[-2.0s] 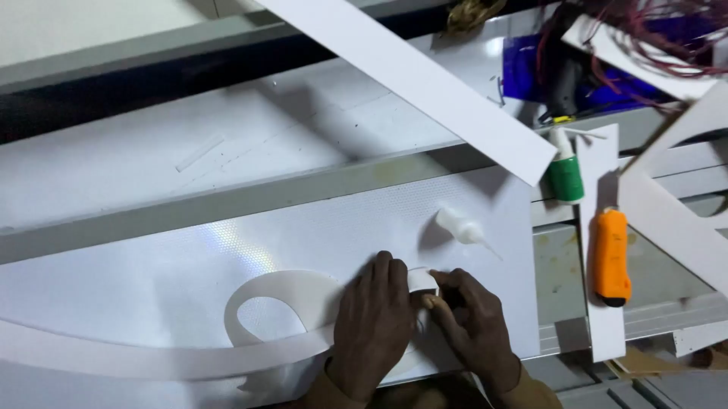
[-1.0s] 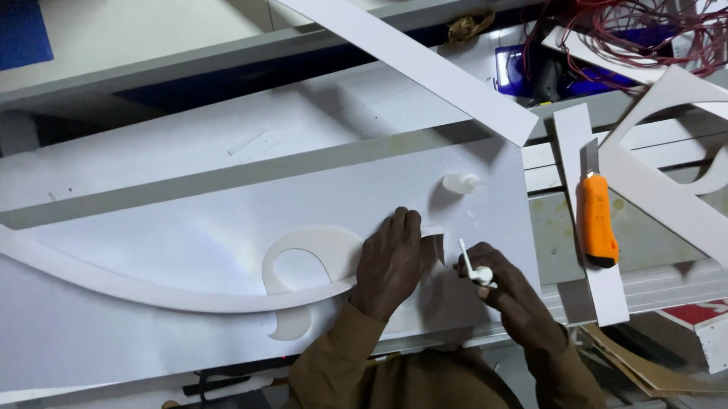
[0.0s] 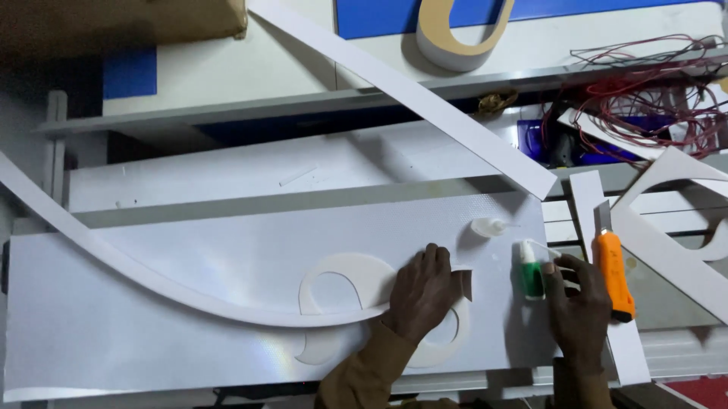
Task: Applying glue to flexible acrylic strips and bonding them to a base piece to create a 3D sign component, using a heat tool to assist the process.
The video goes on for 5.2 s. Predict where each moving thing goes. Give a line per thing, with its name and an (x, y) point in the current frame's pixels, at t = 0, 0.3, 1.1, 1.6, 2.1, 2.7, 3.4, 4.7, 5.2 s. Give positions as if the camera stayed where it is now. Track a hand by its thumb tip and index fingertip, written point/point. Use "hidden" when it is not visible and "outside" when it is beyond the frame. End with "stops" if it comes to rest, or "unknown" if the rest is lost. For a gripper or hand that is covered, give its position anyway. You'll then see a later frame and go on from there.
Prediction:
white S-shaped acrylic letter base: (378, 281) (377, 278) (380, 270) (378, 273) (391, 281) (405, 254) (403, 251) (403, 247) (401, 245)
long flexible white acrylic strip: (165, 289) (148, 280) (145, 282) (160, 301) (193, 327) (183, 292) (198, 275) (280, 289) (282, 281)
left hand: (457, 268)/(442, 270) (458, 267)/(443, 266) (454, 258)/(444, 248) (452, 264)/(445, 256) (455, 282)/(457, 273) (474, 286)/(471, 274) (464, 283)/(470, 277) (422, 271)/(431, 279) (431, 267)/(436, 274)
right hand: (549, 268)/(557, 259) (558, 271)/(556, 258) (595, 307)/(603, 279) (491, 327)/(513, 278) (478, 312)/(479, 292) (481, 312)/(487, 292) (476, 316)/(479, 288) (472, 321)/(478, 298) (473, 320)/(478, 297)

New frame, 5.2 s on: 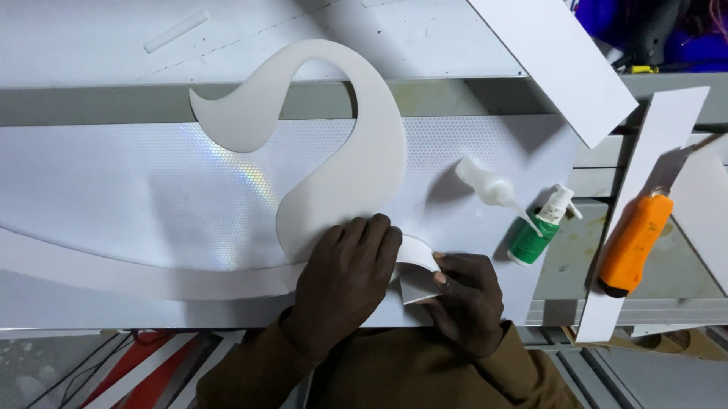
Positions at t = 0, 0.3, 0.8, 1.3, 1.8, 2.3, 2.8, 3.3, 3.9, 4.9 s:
white S-shaped acrylic letter base: (339, 191) (339, 192) (340, 192) (333, 190) (335, 193) (327, 200) (334, 188) (334, 191) stops
long flexible white acrylic strip: (119, 277) (118, 279) (105, 286) (83, 299) (67, 307) (62, 312) (80, 291) (81, 295) (81, 292) (50, 308)
translucent glue bottle with thin nozzle: (485, 183) (485, 183) (485, 183) (485, 183) (495, 221) (443, 332) (431, 302) (441, 313) (434, 316) (451, 207)
left hand: (376, 239)/(384, 246) (376, 236)/(382, 252) (370, 242)/(380, 255) (371, 254)/(390, 244) (379, 244)/(392, 236) (350, 244)/(379, 250) (372, 243)/(388, 233) (375, 243)/(389, 233) (375, 243)/(388, 240) (368, 246)/(394, 236)
right hand: (426, 299)/(438, 277) (429, 298)/(438, 276) (429, 298)/(438, 273) (493, 278)/(525, 240) (467, 229)/(494, 196) (462, 350)/(443, 346) (441, 322)/(423, 323) (446, 332)/(423, 329) (438, 335)/(416, 330) (430, 219)/(446, 201)

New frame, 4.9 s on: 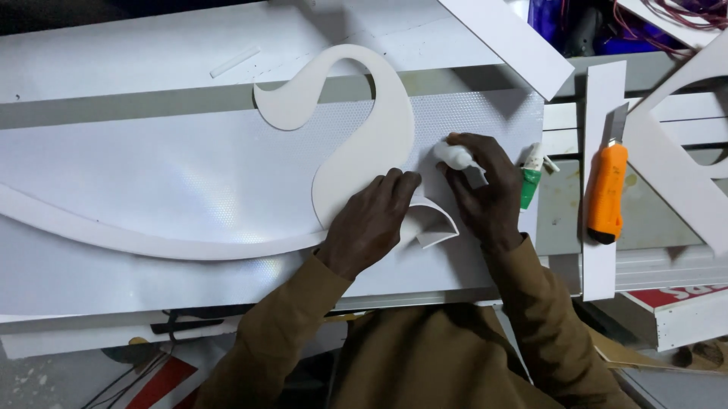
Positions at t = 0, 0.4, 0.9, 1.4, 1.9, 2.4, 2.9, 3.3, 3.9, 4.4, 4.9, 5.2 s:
white S-shaped acrylic letter base: (361, 161) (362, 157) (361, 163) (362, 161) (365, 158) (373, 152) (373, 156) (373, 156) (387, 155) stops
long flexible white acrylic strip: (142, 243) (138, 243) (127, 247) (127, 248) (151, 238) (157, 239) (172, 231) (175, 233) (175, 247) (178, 239) stops
small green spray bottle: (530, 180) (521, 182) (491, 241) (526, 180) (539, 167) stops
left hand: (390, 205)/(411, 192) (389, 205)/(410, 193) (400, 204)/(411, 188) (399, 202)/(411, 188) (384, 209)/(395, 194) (371, 211)/(382, 210) (375, 213)/(387, 210) (374, 210)/(388, 203) (376, 217)/(390, 212) (382, 209)/(392, 207) (385, 215)/(398, 202) (381, 211)/(398, 196)
right hand: (439, 161)/(450, 140) (516, 169)/(554, 139) (516, 248)/(467, 243) (544, 180)/(526, 177) (432, 201)/(440, 206) (434, 211)/(437, 221) (429, 217)/(421, 199) (429, 216)/(419, 198) (433, 220)/(424, 208) (432, 219)/(418, 205) (431, 217)/(417, 203) (432, 220)/(410, 203)

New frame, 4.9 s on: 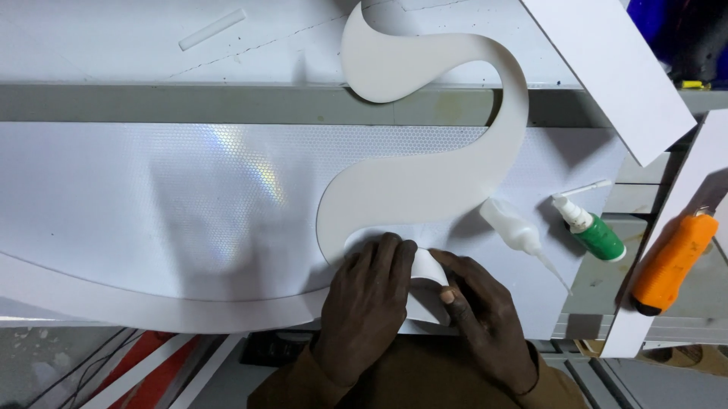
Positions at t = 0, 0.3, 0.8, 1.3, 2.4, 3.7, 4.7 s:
white S-shaped acrylic letter base: (404, 187) (404, 187) (405, 187) (403, 188) (417, 194) (440, 183) (439, 181)
long flexible white acrylic strip: (125, 311) (125, 312) (123, 313) (121, 313) (105, 331) (108, 318) (104, 335)
left hand: (390, 269)/(407, 254) (385, 267)/(408, 249) (383, 261)/(407, 253) (383, 265)/(407, 260) (385, 276)/(404, 265) (370, 269)/(372, 267) (384, 265)/(373, 257)
right hand: (446, 289)/(431, 255) (447, 287)/(422, 245) (450, 286)/(421, 247) (449, 290)/(429, 252) (441, 296)/(434, 265) (418, 295)/(420, 245) (419, 292)/(420, 245)

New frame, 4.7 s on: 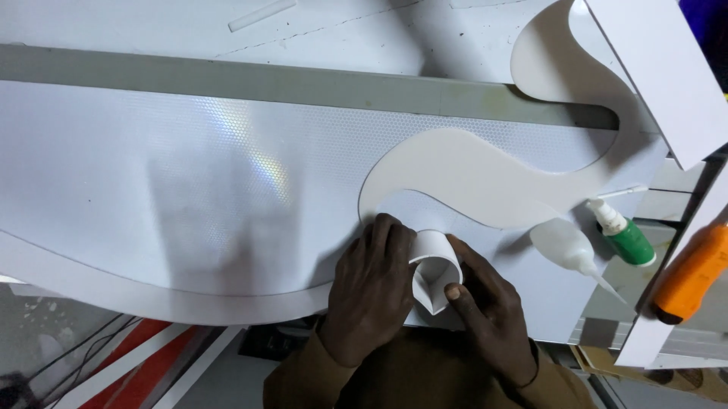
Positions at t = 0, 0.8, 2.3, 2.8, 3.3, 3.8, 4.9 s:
white S-shaped acrylic letter base: (478, 177) (484, 186) (482, 179) (483, 180) (484, 171) (476, 153) (472, 162)
long flexible white acrylic strip: (148, 300) (135, 334) (143, 330) (142, 330) (149, 322) (149, 313) (159, 296)
translucent glue bottle with thin nozzle: (563, 245) (549, 244) (446, 313) (455, 324) (534, 274) (514, 204) (498, 199)
left hand: (419, 255)/(408, 247) (417, 253)/(409, 251) (397, 253)/(407, 244) (388, 252)/(407, 245) (395, 254)/(409, 235) (400, 254)/(408, 233) (388, 257)/(405, 247)
right hand: (450, 285)/(451, 240) (517, 243)/(570, 222) (457, 317)/(448, 306) (442, 328)/(455, 312) (500, 274)/(548, 248) (505, 209)/(531, 172) (513, 224)/(514, 197)

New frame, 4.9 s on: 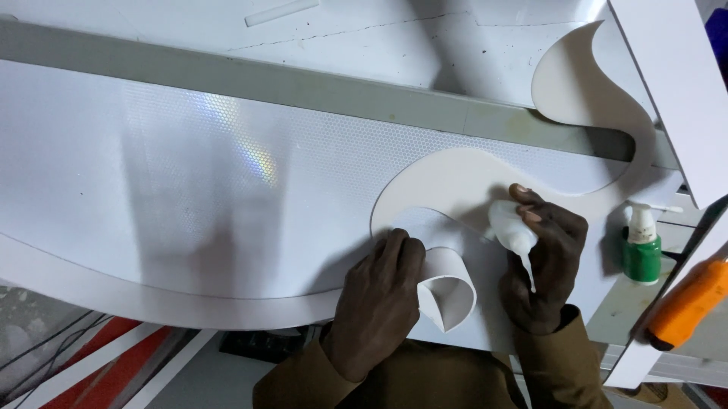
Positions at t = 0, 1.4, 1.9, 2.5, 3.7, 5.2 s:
white S-shaped acrylic letter base: (483, 184) (489, 201) (488, 194) (486, 191) (492, 208) (482, 223)
long flexible white acrylic strip: (154, 307) (124, 341) (130, 331) (139, 318) (112, 350) (131, 307)
small green spray bottle: (642, 251) (481, 324) (576, 286) (591, 283) stops
translucent glue bottle with thin nozzle: (512, 226) (496, 218) stops
left hand: (392, 273)/(411, 265) (392, 279)/(406, 270) (402, 267)/(409, 264) (395, 287)/(416, 262) (430, 280)/(437, 262) (439, 254)/(428, 239)
right hand: (524, 252)/(528, 225) (485, 360)/(470, 340) (571, 308)/(583, 313) (457, 274)/(467, 285) (462, 269)/(483, 270) (325, 384)/(307, 387)

